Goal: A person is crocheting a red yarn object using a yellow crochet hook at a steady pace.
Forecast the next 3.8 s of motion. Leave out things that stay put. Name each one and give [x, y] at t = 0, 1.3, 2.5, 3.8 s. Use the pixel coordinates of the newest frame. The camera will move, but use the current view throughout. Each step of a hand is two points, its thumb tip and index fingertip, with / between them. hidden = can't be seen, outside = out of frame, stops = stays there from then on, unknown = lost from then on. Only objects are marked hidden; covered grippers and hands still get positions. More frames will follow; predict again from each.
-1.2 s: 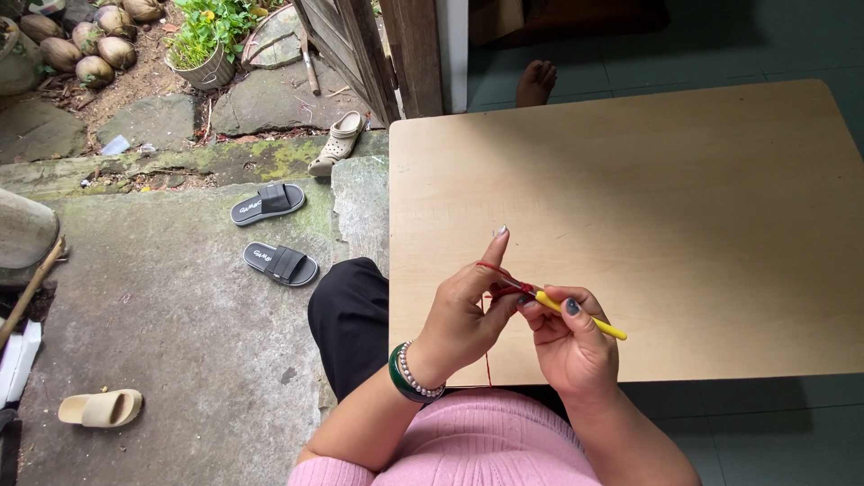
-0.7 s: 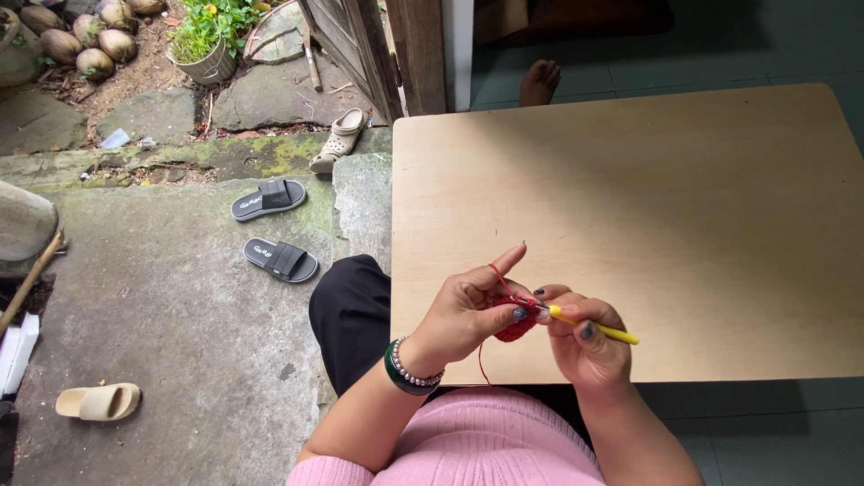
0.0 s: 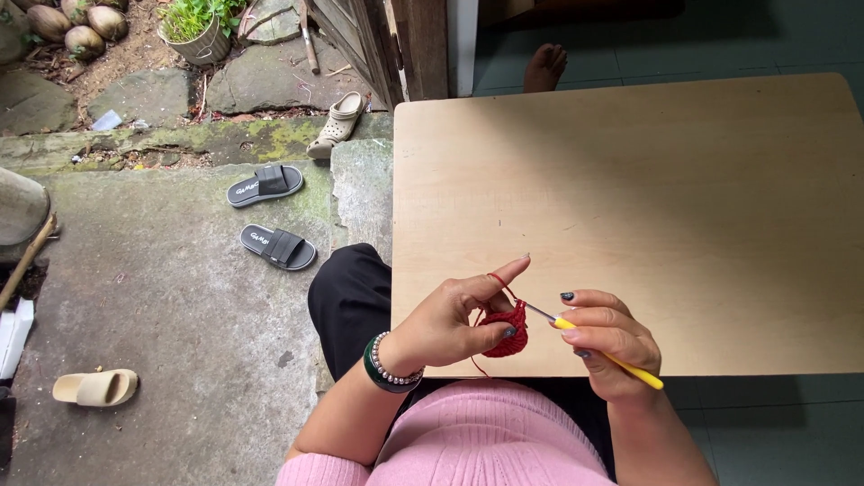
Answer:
yellow crochet hook: [594, 347] [577, 301] [615, 313] [589, 362]
red crochet piece with yarn: [504, 332] [515, 295] [509, 313] [512, 314]
left hand: [506, 329]/[527, 263] [533, 305]/[536, 248] [523, 319]/[545, 284] [522, 322]/[542, 286]
right hand: [580, 351]/[566, 340] [585, 299]/[571, 288] [612, 310]/[590, 311] [569, 354]/[559, 344]

